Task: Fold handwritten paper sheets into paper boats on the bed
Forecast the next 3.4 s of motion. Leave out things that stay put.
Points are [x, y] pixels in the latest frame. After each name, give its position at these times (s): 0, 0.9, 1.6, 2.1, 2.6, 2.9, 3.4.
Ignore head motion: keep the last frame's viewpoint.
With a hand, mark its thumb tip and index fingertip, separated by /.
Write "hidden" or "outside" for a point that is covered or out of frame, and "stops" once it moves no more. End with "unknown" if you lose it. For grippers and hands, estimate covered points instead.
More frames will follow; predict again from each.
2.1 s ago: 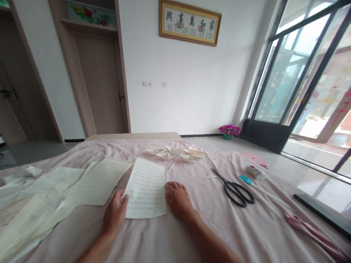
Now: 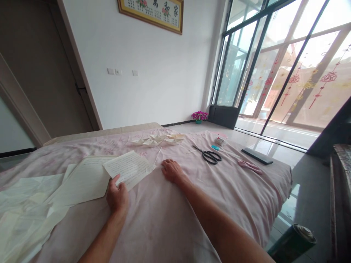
left hand: [121, 183]/[118, 175] [123, 184]/[119, 176] [126, 179]/[122, 175] stops
right hand: [163, 169]/[161, 166] [162, 170]/[161, 167] [194, 151]/[194, 153] [192, 147]/[191, 149] [185, 150]/[185, 152] [172, 157]/[171, 157] [161, 151]/[160, 152]

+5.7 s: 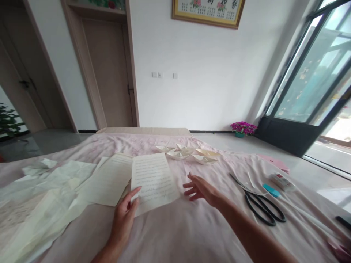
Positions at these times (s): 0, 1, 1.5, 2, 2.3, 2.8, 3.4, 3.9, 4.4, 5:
handwritten paper sheet: hidden [170, 188] [170, 189] [168, 190] [168, 191] [166, 195] [165, 195] [164, 193] [178, 206] [170, 206]
pad of lined paper: [108, 180] [110, 172] [43, 154] outside [25, 207] stops
right hand: [192, 175]/[187, 178] [181, 186]/[178, 182] [180, 185]/[178, 182] [182, 184]/[177, 184] [183, 184]/[178, 186] [184, 183]/[180, 192] [181, 190]/[179, 189] [180, 195]/[178, 185] [190, 184]/[198, 168] [184, 212]/[176, 196]

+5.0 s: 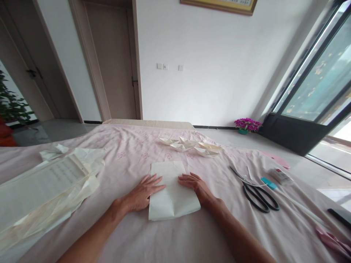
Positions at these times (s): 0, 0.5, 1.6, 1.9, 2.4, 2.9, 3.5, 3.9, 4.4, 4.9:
handwritten paper sheet: [172, 191] [171, 176] [168, 175] [169, 174] [170, 174] [169, 174] [172, 173] [171, 171] [170, 174] [170, 174]
left hand: [155, 198]/[166, 187] [158, 178]/[156, 179] [155, 174]/[155, 168] [154, 174]/[155, 168] [158, 174]/[163, 172] [176, 177]/[176, 169] [173, 177]/[172, 167] [167, 178]/[169, 168] [158, 180]/[156, 168] [162, 184]/[162, 170]
right hand: [185, 196]/[178, 183] [185, 176]/[185, 172] [183, 171]/[181, 168] [183, 170]/[181, 170] [182, 170]/[180, 169] [183, 170]/[180, 167] [177, 173]/[174, 166] [168, 179]/[168, 168] [185, 181]/[186, 170] [181, 178]/[185, 168]

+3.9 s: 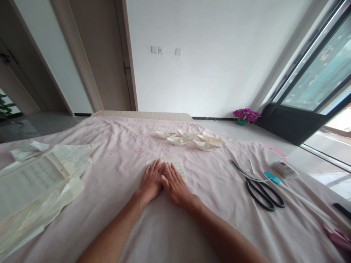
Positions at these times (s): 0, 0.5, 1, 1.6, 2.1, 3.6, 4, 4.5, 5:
handwritten paper sheet: [167, 168] [166, 172] [167, 171] [168, 171] [168, 186] [164, 174] [164, 174] [163, 174] [166, 174]
left hand: [163, 176]/[165, 164] [153, 179]/[151, 166] [158, 183]/[157, 168] [151, 171]/[156, 171] [151, 176]/[156, 177] [152, 177]/[148, 180] [151, 176]/[148, 178] [151, 177]/[148, 178] [155, 177]/[160, 175]
right hand: [163, 179]/[165, 165] [183, 179]/[184, 166] [179, 176]/[183, 164] [193, 173]/[193, 157] [179, 186]/[172, 184] [176, 170]/[178, 173] stops

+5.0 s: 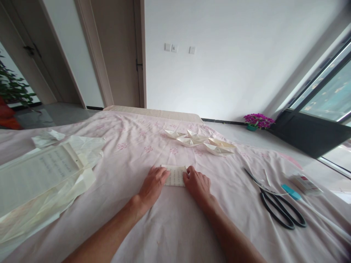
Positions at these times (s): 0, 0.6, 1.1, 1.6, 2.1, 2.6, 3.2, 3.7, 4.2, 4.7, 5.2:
handwritten paper sheet: [175, 176] [178, 176] [178, 176] [175, 177] [180, 174] [174, 182] [178, 187] [177, 186] [177, 193] stops
left hand: [164, 178]/[170, 176] [171, 180]/[169, 168] [167, 180]/[169, 168] [158, 180]/[161, 168] [163, 182]/[162, 181] [157, 181]/[165, 184] [160, 197]/[172, 196] [162, 195]/[170, 188] [163, 194]/[170, 186] [161, 192]/[166, 185] [159, 189]/[164, 180]
right hand: [187, 174]/[189, 175] [187, 174]/[187, 172] [183, 193]/[176, 188] [202, 196]/[190, 189] [196, 190]/[196, 172] [181, 199]/[176, 197] [177, 167]/[177, 153] [175, 169]/[174, 164] [173, 172]/[168, 170] [175, 176]/[165, 177] [175, 177]/[165, 180]

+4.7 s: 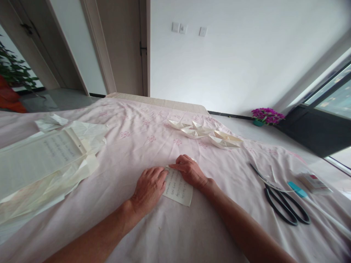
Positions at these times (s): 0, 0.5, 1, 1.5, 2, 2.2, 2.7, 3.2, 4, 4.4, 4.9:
handwritten paper sheet: [178, 184] [178, 184] [178, 183] [178, 183] [179, 182] [180, 182] [181, 185] [182, 181] [183, 182] [184, 180] [184, 174]
left hand: [164, 182]/[169, 175] [162, 178]/[168, 170] [162, 175]/[167, 170] [163, 176]/[168, 172] [164, 176]/[168, 170] [166, 176]/[171, 169] [169, 178]/[178, 173] [169, 178]/[179, 174] [162, 178]/[175, 176] [160, 177]/[173, 178] [160, 181]/[171, 181]
right hand: [178, 167]/[168, 167] [178, 168]/[168, 170] [183, 167]/[175, 168] [185, 172]/[180, 172] [185, 176]/[180, 174] [185, 177]/[180, 174] [188, 172]/[179, 168] [203, 166]/[196, 161] [193, 200]/[179, 186] [181, 210]/[172, 195] [187, 184]/[183, 180]

